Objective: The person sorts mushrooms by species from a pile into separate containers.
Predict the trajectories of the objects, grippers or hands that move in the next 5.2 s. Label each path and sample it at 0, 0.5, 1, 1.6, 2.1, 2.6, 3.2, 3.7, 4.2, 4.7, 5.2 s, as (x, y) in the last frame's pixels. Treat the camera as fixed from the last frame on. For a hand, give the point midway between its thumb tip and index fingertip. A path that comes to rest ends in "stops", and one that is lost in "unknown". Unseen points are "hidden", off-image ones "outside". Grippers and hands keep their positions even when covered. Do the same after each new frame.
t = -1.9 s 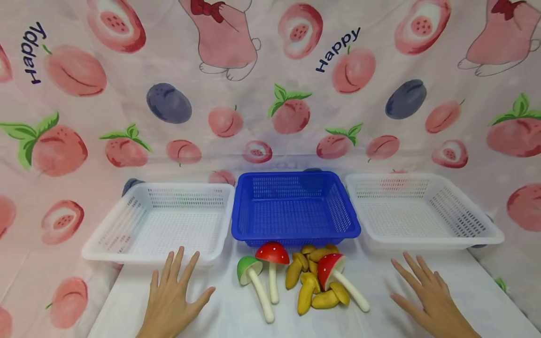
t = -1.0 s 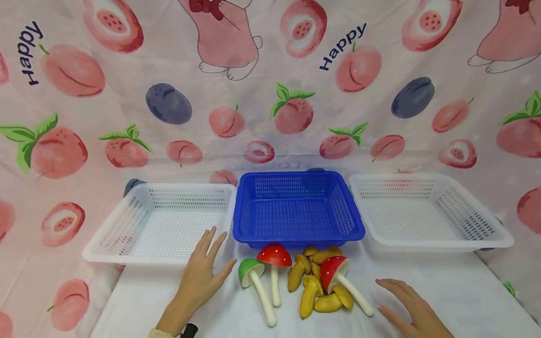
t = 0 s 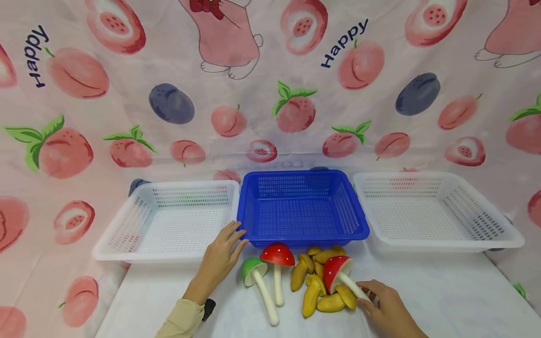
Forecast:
red-capped toy mushroom with white stem: (343, 277) (350, 275) (363, 264) (381, 240) (391, 212) (390, 196) (389, 197) (385, 209) stops
right hand: (356, 292) (365, 288) (377, 277) (393, 255) (402, 230) (401, 215) (397, 212) (392, 219) (388, 223) (386, 215) (377, 211)

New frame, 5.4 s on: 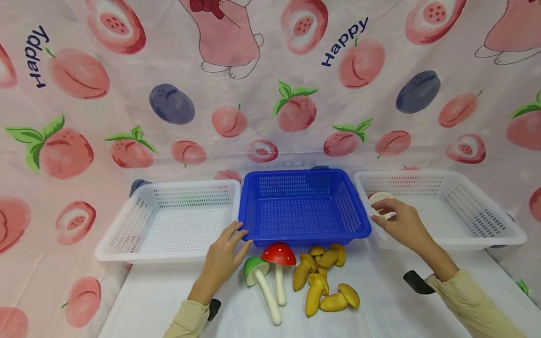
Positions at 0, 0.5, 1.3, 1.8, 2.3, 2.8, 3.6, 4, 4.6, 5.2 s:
red-capped toy mushroom with white stem: (279, 265) (279, 265) (279, 265) (279, 265) (278, 265) (277, 266) (298, 255) (325, 243) (360, 229) (389, 217)
right hand: (374, 213) (352, 231) (311, 252) (294, 253) (283, 248) (281, 251) (304, 241) (335, 230) (373, 216) (405, 208)

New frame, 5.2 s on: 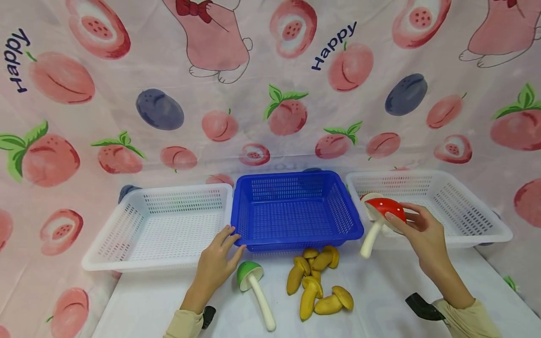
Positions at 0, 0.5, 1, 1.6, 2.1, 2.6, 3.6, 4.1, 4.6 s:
red-capped toy mushroom with white stem: (380, 219) (397, 212) (411, 210) (413, 216) (411, 218) (414, 224) (403, 220) stops
right hand: (396, 209) (412, 203) (426, 200) (426, 208) (421, 211) (423, 213) (403, 227) (385, 247) (359, 270)

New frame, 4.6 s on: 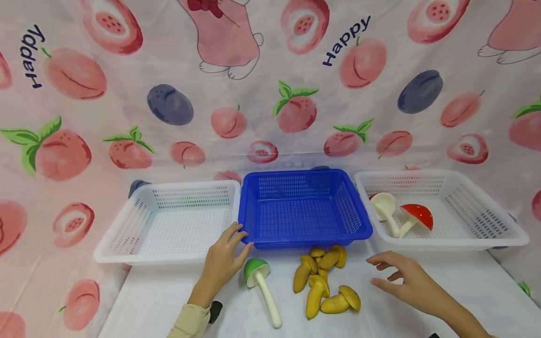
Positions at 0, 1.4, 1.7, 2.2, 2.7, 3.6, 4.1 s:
yellow-brown toy mushroom: (341, 301) (341, 301) (342, 302) (347, 292) (349, 280) (350, 249) (345, 234)
right hand: (368, 270) (341, 294) (343, 294) (349, 285) (351, 274) (353, 245) (348, 231)

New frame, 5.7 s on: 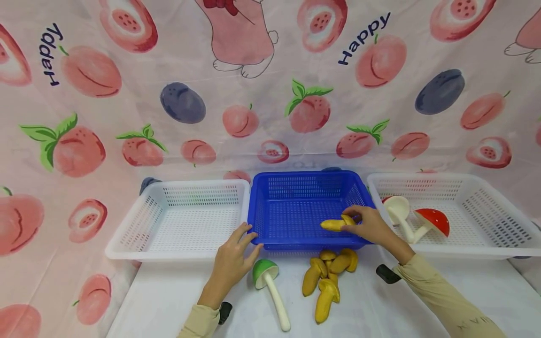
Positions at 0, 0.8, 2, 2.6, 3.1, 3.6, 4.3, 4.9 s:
right hand: (343, 221) (335, 224) (345, 222) (355, 235) (361, 248) (362, 259) (355, 260) (354, 258)

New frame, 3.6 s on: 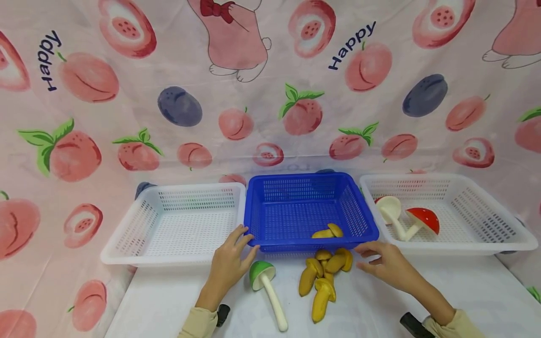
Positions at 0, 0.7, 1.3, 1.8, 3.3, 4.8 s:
yellow-brown toy mushroom: (339, 261) (339, 261) (339, 263) (346, 265) (344, 239) (328, 214)
right hand: (356, 257) (349, 259) (349, 257) (354, 257) (353, 232) (336, 209)

